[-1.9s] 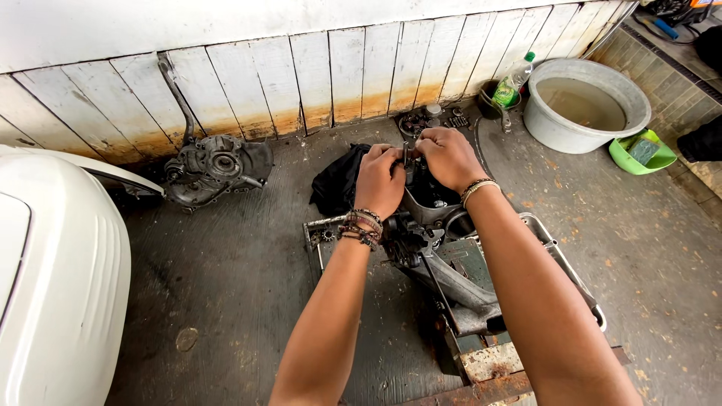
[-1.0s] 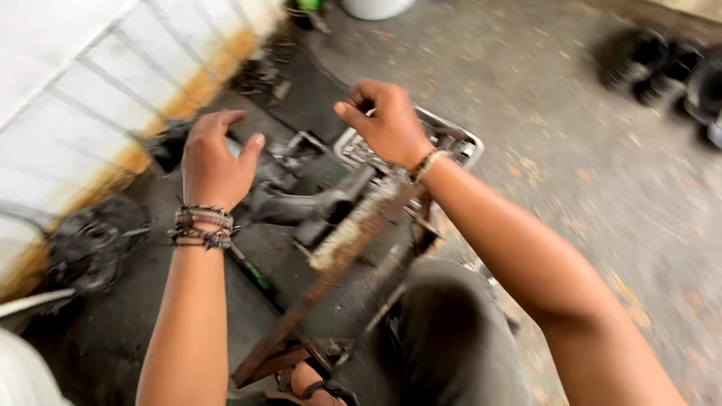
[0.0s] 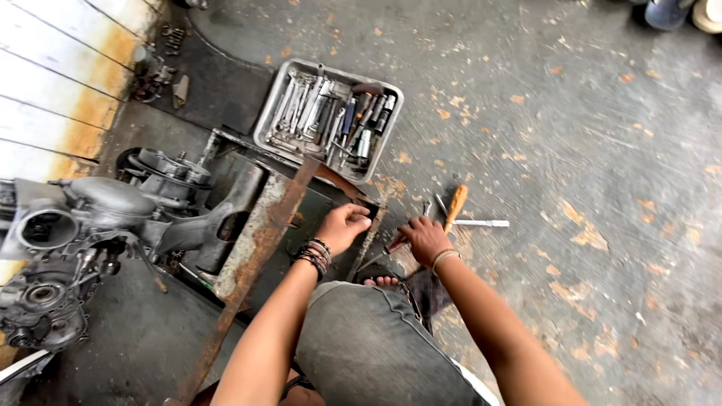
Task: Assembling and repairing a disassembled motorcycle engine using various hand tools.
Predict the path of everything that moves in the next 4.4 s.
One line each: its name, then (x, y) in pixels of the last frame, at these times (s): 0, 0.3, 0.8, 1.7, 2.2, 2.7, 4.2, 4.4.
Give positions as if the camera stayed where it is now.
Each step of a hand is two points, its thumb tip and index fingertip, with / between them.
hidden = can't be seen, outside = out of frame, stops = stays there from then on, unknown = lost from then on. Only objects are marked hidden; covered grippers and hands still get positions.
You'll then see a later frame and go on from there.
red-handled screwdriver with dotted black grip: (395, 245) (400, 245) (323, 206) outside outside outside outside outside
left hand: (369, 224)/(369, 213) (364, 219)/(365, 208) (261, 236)/(276, 210) outside outside outside outside outside
right hand: (408, 244)/(405, 232) (410, 240)/(407, 234) (352, 202)/(337, 177) outside outside outside outside outside

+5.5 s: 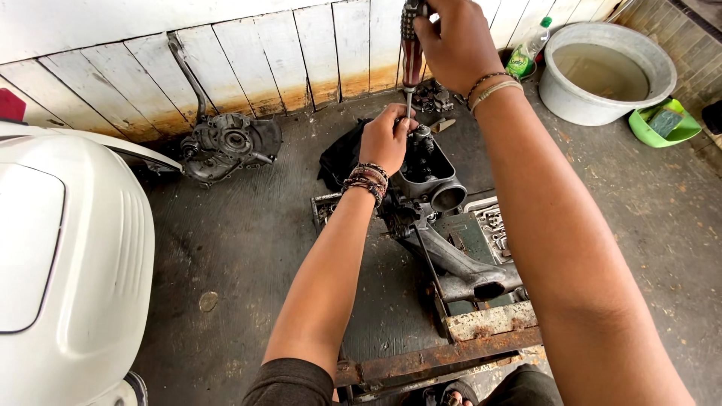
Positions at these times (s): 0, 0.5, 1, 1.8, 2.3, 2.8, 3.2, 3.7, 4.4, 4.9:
right hand: (419, 20)/(422, 23) (424, 18)/(439, 30) (410, 21)/(421, 17) (420, 11)/outside (410, 27)/(420, 31) (434, 36)/(432, 43) (412, 28)/(424, 23) (402, 34)/outside (402, 28)/(418, 25) (397, 28)/(415, 42)

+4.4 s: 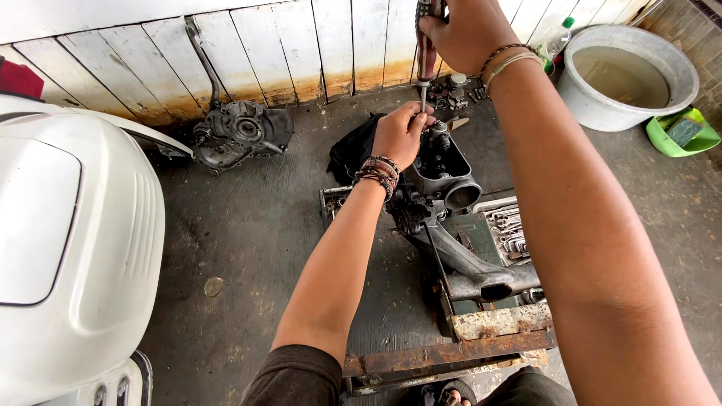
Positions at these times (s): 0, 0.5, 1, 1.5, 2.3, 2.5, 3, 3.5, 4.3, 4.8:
red-handled screwdriver with dotted black grip: (426, 54) (423, 57) (431, 52) (439, 47) (433, 52) (421, 54) (427, 52) (424, 52) (412, 51) (408, 52)
left hand: (423, 114)/(430, 114) (423, 113)/(431, 114) (424, 112)/(432, 111) (423, 108)/(429, 101) (424, 115)/(420, 115) (421, 118)/(416, 119) (419, 116)/(413, 115) (417, 116)/(410, 115) stops
right hand: (425, 20)/(442, 17) (420, 19)/(437, 35) unknown

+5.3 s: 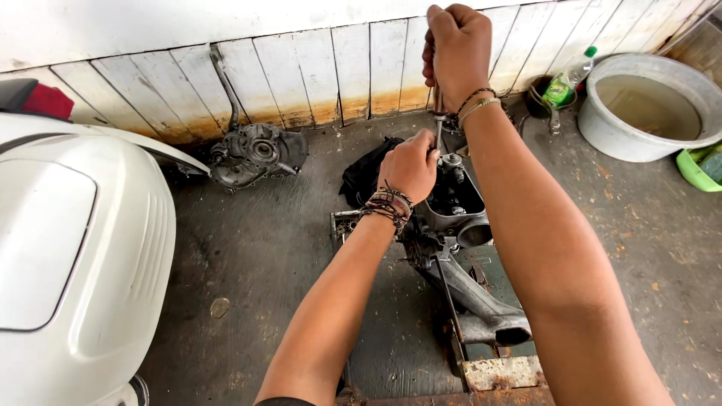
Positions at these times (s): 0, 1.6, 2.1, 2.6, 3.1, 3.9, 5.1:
red-handled screwdriver with dotted black grip: (438, 90) (446, 128) (453, 89) (446, 98) (447, 101) (445, 89) (445, 91)
right hand: (433, 13)/(431, 47) (405, 47)/(404, 58) (447, 32)/(446, 47) (438, 66)/(446, 79) (433, 51)/(449, 75) (460, 49)/(447, 19) (445, 75)/(448, 22)

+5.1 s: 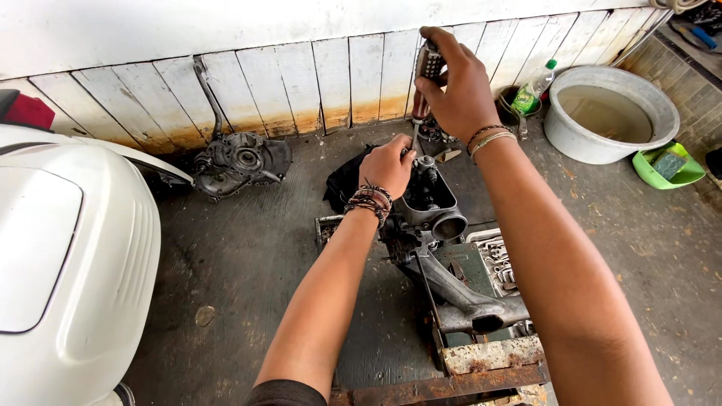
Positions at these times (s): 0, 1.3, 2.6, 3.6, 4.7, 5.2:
right hand: (422, 80)/(423, 32) (429, 95)/(425, 34) (425, 98)/(414, 39) (416, 102)/(414, 37) (426, 93)/(417, 38) (420, 97)/(428, 58)

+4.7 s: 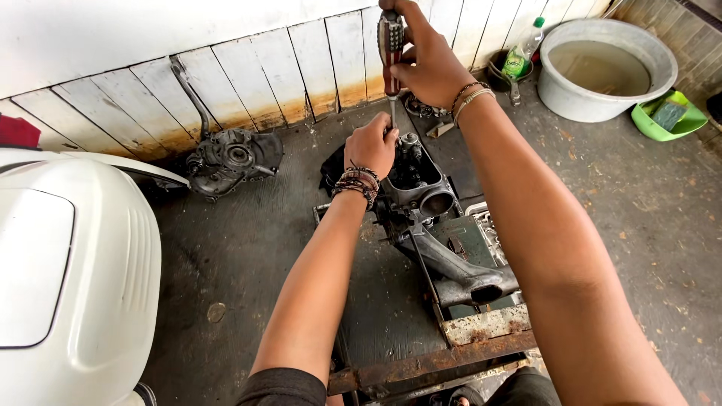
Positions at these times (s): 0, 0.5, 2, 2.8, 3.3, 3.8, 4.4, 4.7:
red-handled screwdriver with dotted black grip: (391, 70) (394, 78) (458, 65) (414, 250) (418, 265) (426, 274) (484, 276) (474, 282)
left hand: (395, 130)/(387, 133) (395, 132)/(387, 137) (402, 124)/(402, 112) (339, 211)/(358, 210) (392, 245)/(395, 238) (409, 242)/(416, 242) (376, 234)/(377, 234) (396, 242)/(388, 239)
right hand: (397, 66)/(378, 9) (393, 72)/(395, 29) (457, 67)/(508, 3) (450, 251)/(430, 247) (426, 280)/(423, 264) (429, 289)/(422, 261) (486, 259)/(486, 244) (479, 261)/(479, 251)

